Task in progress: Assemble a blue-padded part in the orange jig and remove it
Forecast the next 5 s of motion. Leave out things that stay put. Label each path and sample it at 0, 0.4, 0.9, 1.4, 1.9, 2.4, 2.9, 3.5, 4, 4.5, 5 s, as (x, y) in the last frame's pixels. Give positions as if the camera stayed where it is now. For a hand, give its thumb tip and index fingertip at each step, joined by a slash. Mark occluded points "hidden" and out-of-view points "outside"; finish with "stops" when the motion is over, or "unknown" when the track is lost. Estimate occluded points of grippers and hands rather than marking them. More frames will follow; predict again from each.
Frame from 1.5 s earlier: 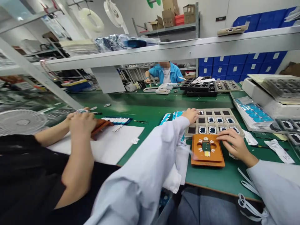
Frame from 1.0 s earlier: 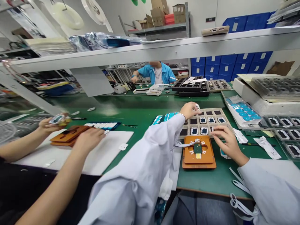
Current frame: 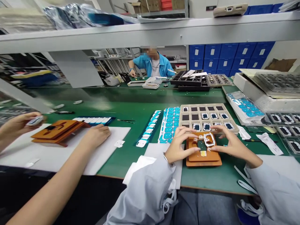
white plastic watch frame: (209, 140) (207, 137) (201, 143) (201, 143) (205, 145) (154, 116) (135, 124) (112, 134) stops
small glass lens with blue film: (202, 145) (202, 145) (202, 145) (201, 144) (205, 145) hidden hidden (112, 134) stops
left hand: (200, 148)/(197, 139) (201, 148)/(197, 140) (202, 152)/(199, 137) (202, 152)/(200, 140) (206, 159)/(205, 132) (160, 114)/(161, 111) (121, 132)/(115, 132) (170, 141)/(169, 133) (169, 137)/(167, 132) (184, 145)/(191, 145) (199, 141)/(202, 139)
right hand: (210, 146)/(210, 129) (212, 142)/(209, 140) (204, 149)/(203, 147) (204, 151)/(204, 149) (206, 153)/(206, 137) (209, 149)/(204, 142) (209, 149)/(203, 149) (211, 148)/(208, 150) (211, 149)/(208, 151) (211, 148)/(209, 151) (213, 146)/(212, 148)

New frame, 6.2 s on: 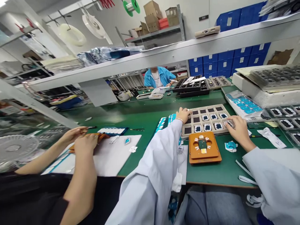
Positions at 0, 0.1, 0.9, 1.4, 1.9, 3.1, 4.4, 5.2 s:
white plastic watch frame: hidden hidden (209, 141) (208, 143) (205, 144) (209, 145) hidden (127, 142)
small glass lens with blue film: (202, 144) (202, 144) (202, 144) (202, 144) (202, 144) (206, 145) hidden (127, 142)
left hand: (189, 116)/(192, 115) (188, 114)/(191, 115) (203, 155)/(203, 130) (201, 156)/(200, 136) (203, 150)/(201, 138) (206, 160)/(208, 135) (143, 143)/(137, 140) (195, 132)/(192, 129)
right hand: (226, 123)/(226, 121) (229, 122)/(229, 120) (209, 144)/(209, 141) (208, 147)/(206, 140) (205, 148)/(202, 142) (207, 151)/(208, 140) (228, 124)/(227, 121) (234, 124)/(231, 123)

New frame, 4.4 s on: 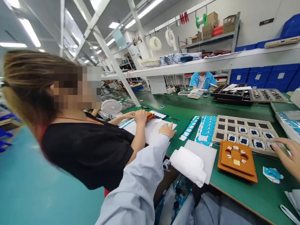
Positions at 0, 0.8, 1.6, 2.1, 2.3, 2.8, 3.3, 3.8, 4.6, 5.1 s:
beige compartment tray: (244, 133) (244, 133) (244, 133) (244, 133) (244, 133) (244, 133) (248, 134) (211, 102) (187, 117) (182, 118)
stack of blue and white film scraps: (272, 174) (272, 174) (268, 171) (270, 174) (270, 175) (271, 174) (268, 175) (286, 180) (271, 182) (270, 181)
left hand: (178, 131)/(174, 127) (227, 139)/(223, 135) (218, 179)/(225, 168) (186, 189)/(190, 181) (187, 191)/(192, 183) (213, 154)/(218, 148) (224, 136)/(222, 134) (191, 117)/(189, 117) (181, 129)/(181, 128) (176, 130)/(176, 128)
right hand: (274, 146)/(272, 142) (281, 150)/(276, 148) (260, 168)/(276, 174) (264, 172)/(280, 170) (264, 169)/(282, 170) (267, 156)/(276, 163) (264, 167)/(274, 171) (284, 176)/(288, 176) (266, 178)/(274, 174) (264, 177)/(272, 174)

